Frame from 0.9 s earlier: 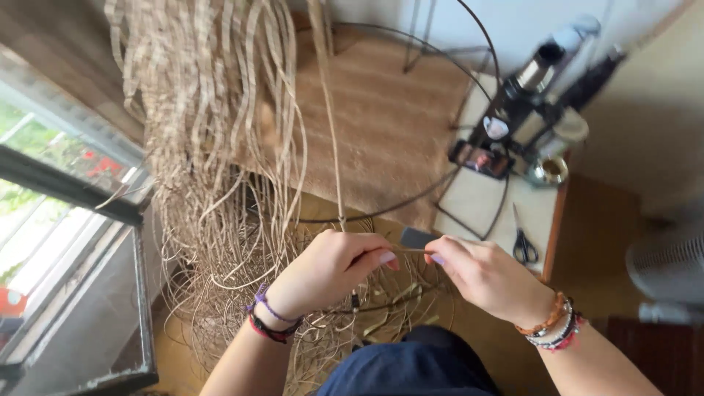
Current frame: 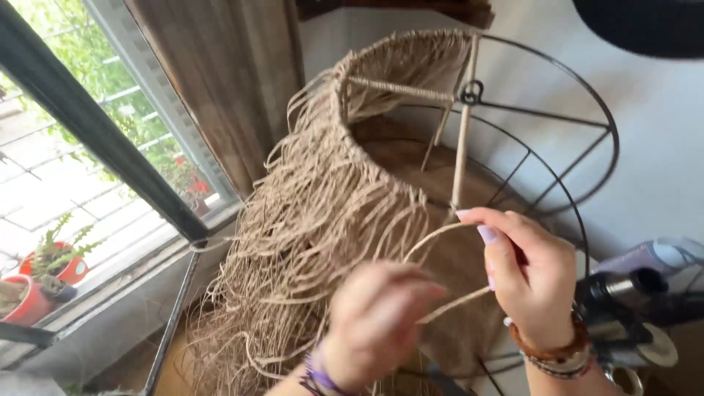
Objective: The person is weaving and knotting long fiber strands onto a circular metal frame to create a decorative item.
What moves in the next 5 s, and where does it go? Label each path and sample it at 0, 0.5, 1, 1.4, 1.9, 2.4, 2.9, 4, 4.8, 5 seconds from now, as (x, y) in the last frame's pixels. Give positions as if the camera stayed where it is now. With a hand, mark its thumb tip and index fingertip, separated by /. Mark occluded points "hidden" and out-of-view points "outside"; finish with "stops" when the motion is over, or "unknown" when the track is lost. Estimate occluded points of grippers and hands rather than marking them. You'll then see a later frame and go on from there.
long tan fiber strand: (449, 228) (443, 204) (447, 215) (469, 213) (462, 236) (468, 233) (473, 228) (475, 238) (457, 236) (453, 238)
left hand: (405, 279)/(429, 272) (424, 255)/(430, 215) (438, 255)/(433, 227) (440, 286)/(434, 295) (431, 296)/(419, 309) (408, 305)/(427, 323) (404, 308)/(419, 306) (413, 304)/(425, 307) (466, 257)/(447, 253) (434, 275)/(424, 272)
right hand: (492, 226)/(463, 218) (453, 195)/(446, 194) (453, 199)/(457, 213) (473, 276)/(472, 241) (471, 317)/(446, 307) (482, 319)/(464, 318) (490, 315)/(475, 327) (465, 328)/(444, 297) (465, 297)/(467, 285) (460, 296)/(456, 283)

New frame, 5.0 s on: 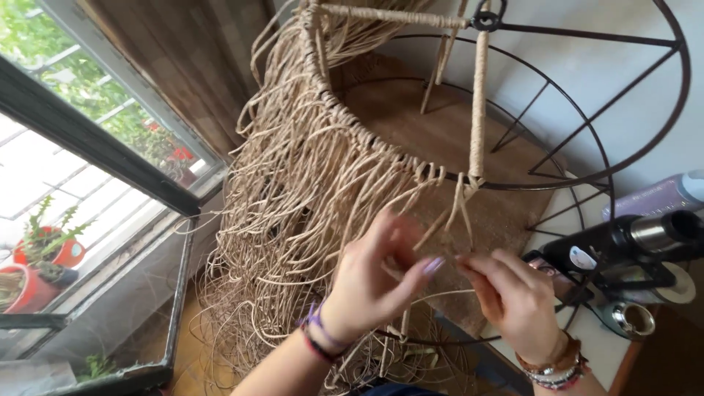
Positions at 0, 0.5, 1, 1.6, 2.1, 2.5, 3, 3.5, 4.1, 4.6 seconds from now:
long tan fiber strand: (458, 207) (447, 237) (445, 267) (464, 257) (449, 252) (475, 223) (452, 231) (451, 239) (441, 244) (445, 247)
left hand: (437, 259)/(425, 254) (423, 358)/(421, 352) (429, 354)/(389, 364) (425, 282)/(421, 281) (375, 299)/(386, 330) (375, 339)/(377, 360) (390, 292)/(379, 306) (448, 282)/(443, 268) (383, 318)/(377, 325) (469, 290)/(443, 275)
right hand: (467, 269)/(462, 255) (458, 254)/(455, 243) (455, 261)/(450, 257) (470, 272)/(462, 272) (442, 281)/(457, 279) (478, 243)/(491, 274) (465, 247)/(475, 270) (461, 273)/(461, 295) (450, 271)/(448, 290) (454, 275)/(450, 292)

